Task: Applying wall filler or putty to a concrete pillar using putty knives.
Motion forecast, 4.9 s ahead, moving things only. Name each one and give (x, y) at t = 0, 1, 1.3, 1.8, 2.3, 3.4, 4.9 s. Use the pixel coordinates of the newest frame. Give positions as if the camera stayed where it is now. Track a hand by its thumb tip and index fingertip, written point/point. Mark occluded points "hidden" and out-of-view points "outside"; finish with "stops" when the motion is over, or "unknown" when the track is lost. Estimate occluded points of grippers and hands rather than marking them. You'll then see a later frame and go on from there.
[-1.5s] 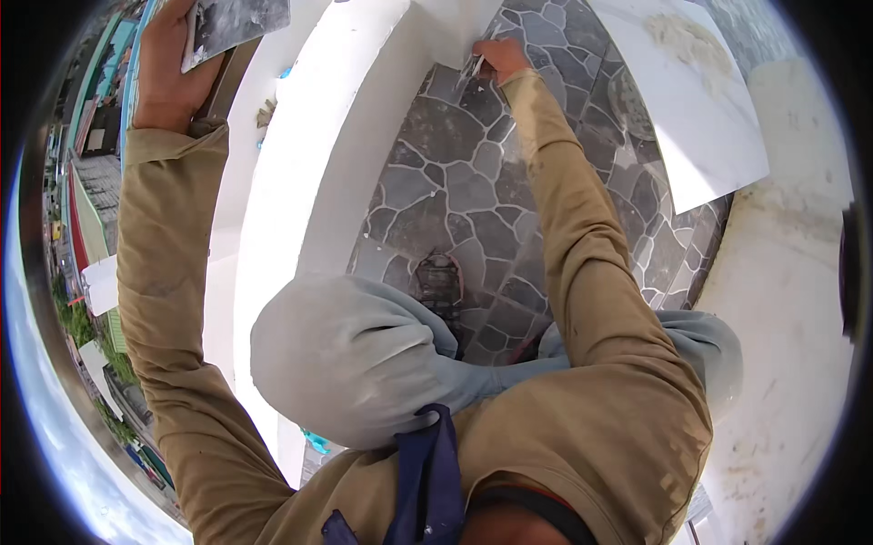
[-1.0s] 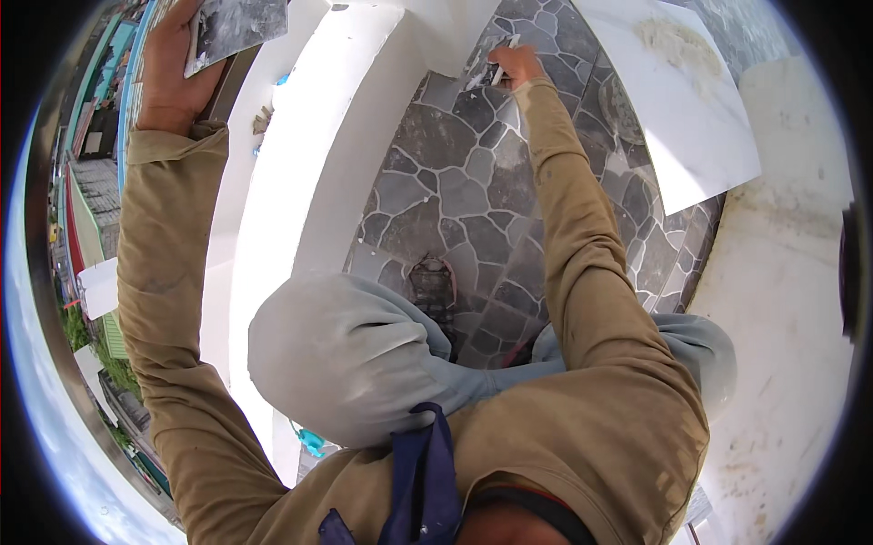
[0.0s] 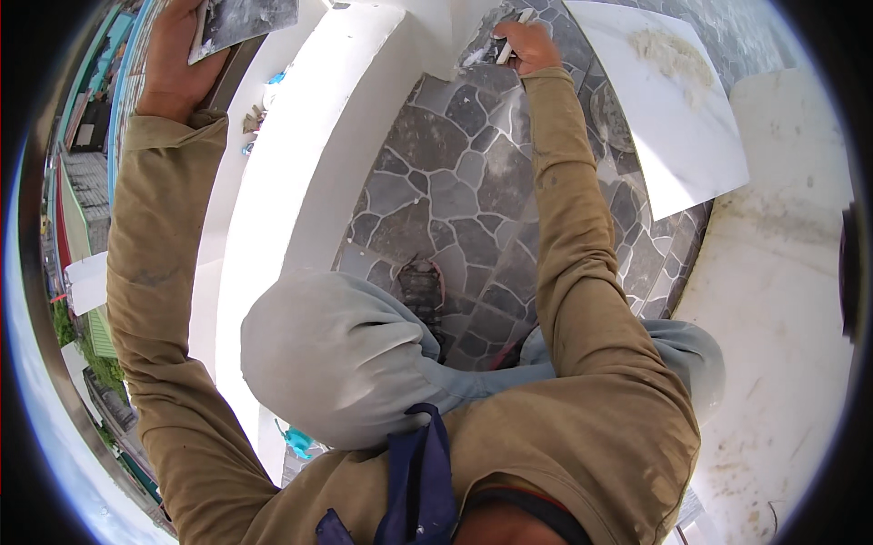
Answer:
small steel putty knife with white handle: (245, 23) (254, 7) (251, 13) outside (304, 7) outside outside
wide steel putty knife with wooden handle: (494, 44) (472, 65) (484, 17) (469, 39) (461, 3) (497, 63) (494, 52)
right hand: (494, 27)/(495, 30) (474, 54)/(476, 53) outside (465, 15)/(466, 15) (527, 34)/outside (502, 57)/(502, 56) (490, 45)/(496, 48)

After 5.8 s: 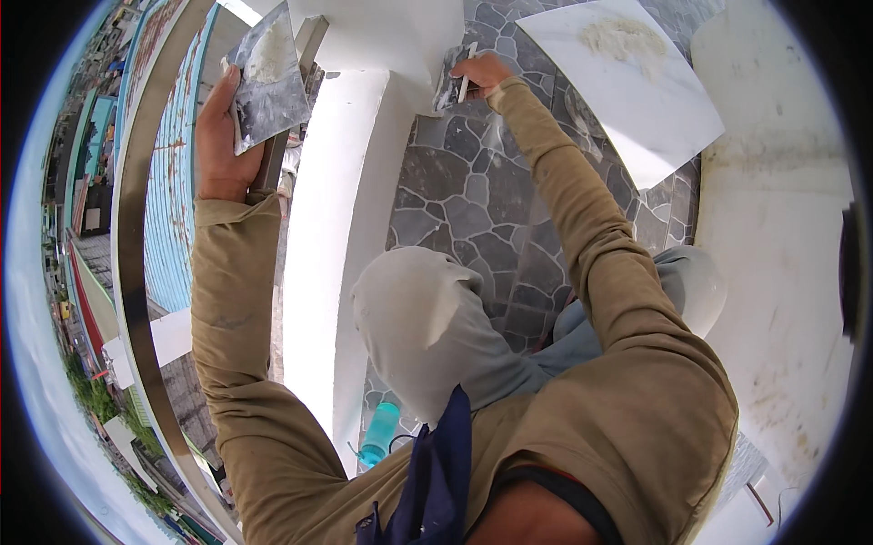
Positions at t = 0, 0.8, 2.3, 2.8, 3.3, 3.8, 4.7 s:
wide steel putty knife with wooden handle: (454, 78) (459, 73) (433, 43) (451, 56) (464, 55) (460, 21) (451, 50)
right hand: (452, 69)/(454, 69) (456, 65)/(458, 65) (425, 26)/(425, 28) (447, 44)/(451, 45) (461, 43)/(463, 46) (456, 7)/(457, 12) (444, 42)/(446, 42)

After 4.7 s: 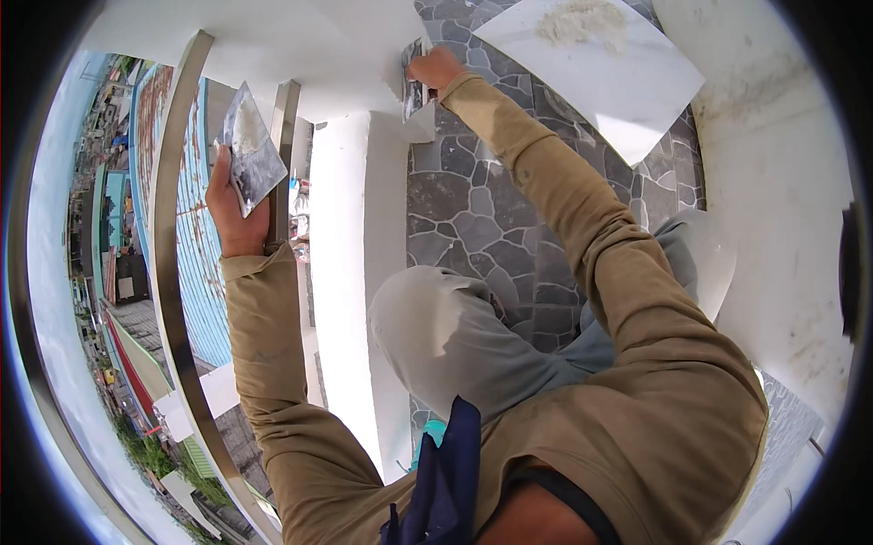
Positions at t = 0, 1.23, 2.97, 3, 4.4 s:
small steel putty knife with white handle: (251, 149) (261, 156) (459, 358) (459, 356) (670, 267)
wide steel putty knife with wooden handle: (415, 79) hidden (682, 264) (683, 269) (506, 277)
teal water bottle: (432, 435) hidden hidden hidden (426, 384)
left hand: (221, 152)/(238, 133) (235, 148)/(252, 135) (430, 362)/(443, 329) (428, 359)/(445, 328) (447, 388)/(423, 375)

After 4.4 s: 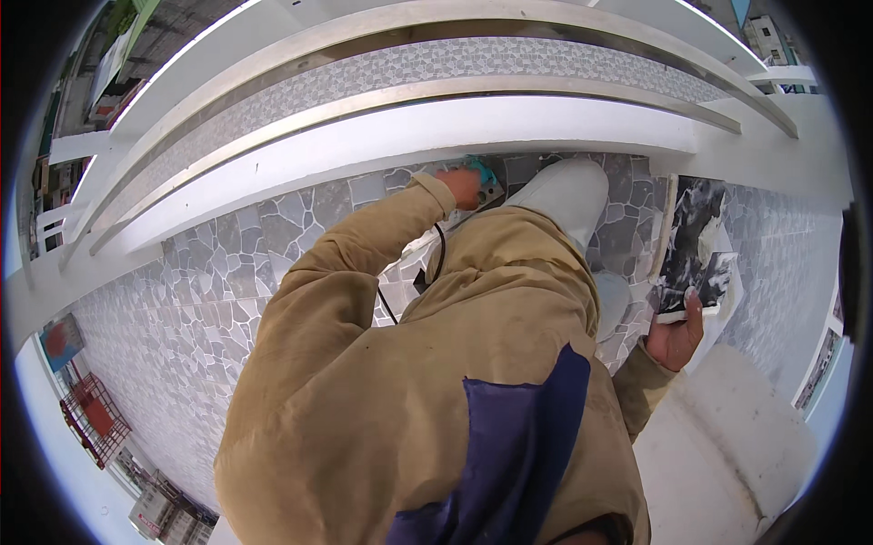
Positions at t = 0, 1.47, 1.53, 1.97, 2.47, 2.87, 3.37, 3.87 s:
small steel putty knife with white handle: (712, 283) (710, 281) (712, 285) (699, 298) (678, 308) (649, 232) (613, 209) (593, 174)
wide steel putty knife with wooden handle: (692, 232) (689, 224) (692, 229) (683, 243) (677, 250) (611, 177) (650, 85) (636, 69)
teal water bottle: (482, 178) (280, 203) stops
white spirit level: (416, 251) (389, 238) (369, 239) (290, 232) hidden hidden hidden hidden
left hand: (473, 197)/(474, 174) (366, 259)/(371, 229) (349, 254)/(350, 227) (384, 225)/(390, 220) (378, 174)/(377, 180) (610, 150)/(611, 163) (661, 66)/(655, 72) (652, 50)/(643, 63)
right hand: (693, 297)/(693, 274) (696, 291)/(696, 276) (696, 294)/(695, 280) (681, 293)/(682, 285) (662, 300)/(665, 294) (629, 235)/(630, 228) (616, 214)/(616, 214) (598, 177)/(597, 176)

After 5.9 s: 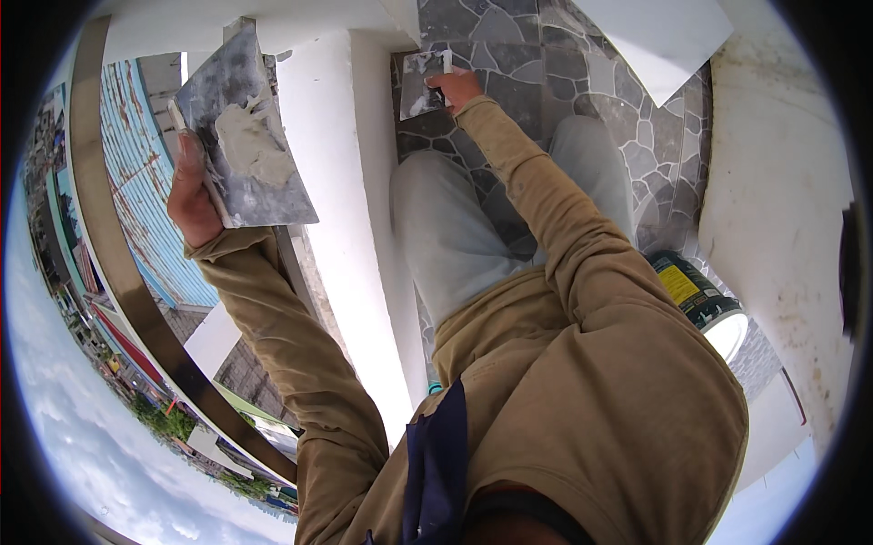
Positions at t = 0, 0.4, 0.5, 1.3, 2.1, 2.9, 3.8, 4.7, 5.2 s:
small steel putty knife with white handle: (426, 83) (428, 70) (428, 67) (399, 61) (406, 58) (409, 56) (368, 81) (425, 66) (420, 62)
wide steel putty knife with wooden handle: (243, 134) (250, 125) (253, 121) (258, 116) (259, 113) hidden (301, 113) (233, 115) (232, 115)
left hand: (184, 143)/(203, 117) (187, 132)/(219, 104) (185, 132)/(215, 104) (189, 125)/(219, 101) (193, 115)/(230, 90) unknown
right hand: (433, 75)/(435, 72) (431, 65)/(433, 62) (429, 63)/(431, 59) (401, 57)/(403, 52) (410, 52)/(411, 47) (415, 49)/(415, 44) (427, 115)/(378, 91) (433, 58)/(436, 60) (430, 55)/(434, 55)

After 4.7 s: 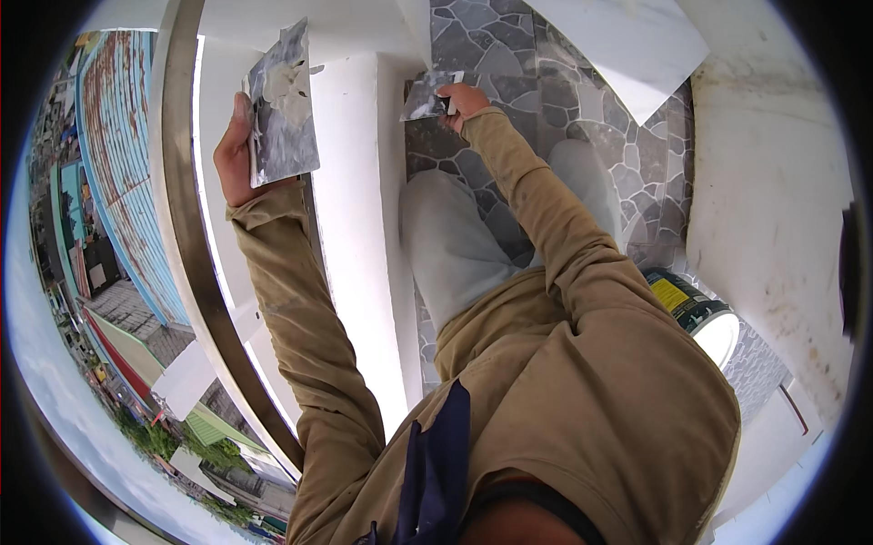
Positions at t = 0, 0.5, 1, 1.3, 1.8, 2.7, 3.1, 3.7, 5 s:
small steel putty knife with white handle: (431, 95) (427, 91) (422, 87) (415, 93) (428, 99) (414, 85) (421, 94) (405, 78) (417, 80)
right hand: (439, 88)/(441, 90) (436, 85)/(439, 86) (426, 81)/(427, 77) (422, 89)/(422, 84) (436, 90)/(438, 91) (422, 77)/(423, 75) (427, 85)/(428, 83) (412, 70)/(415, 68) (426, 69)/(427, 68)

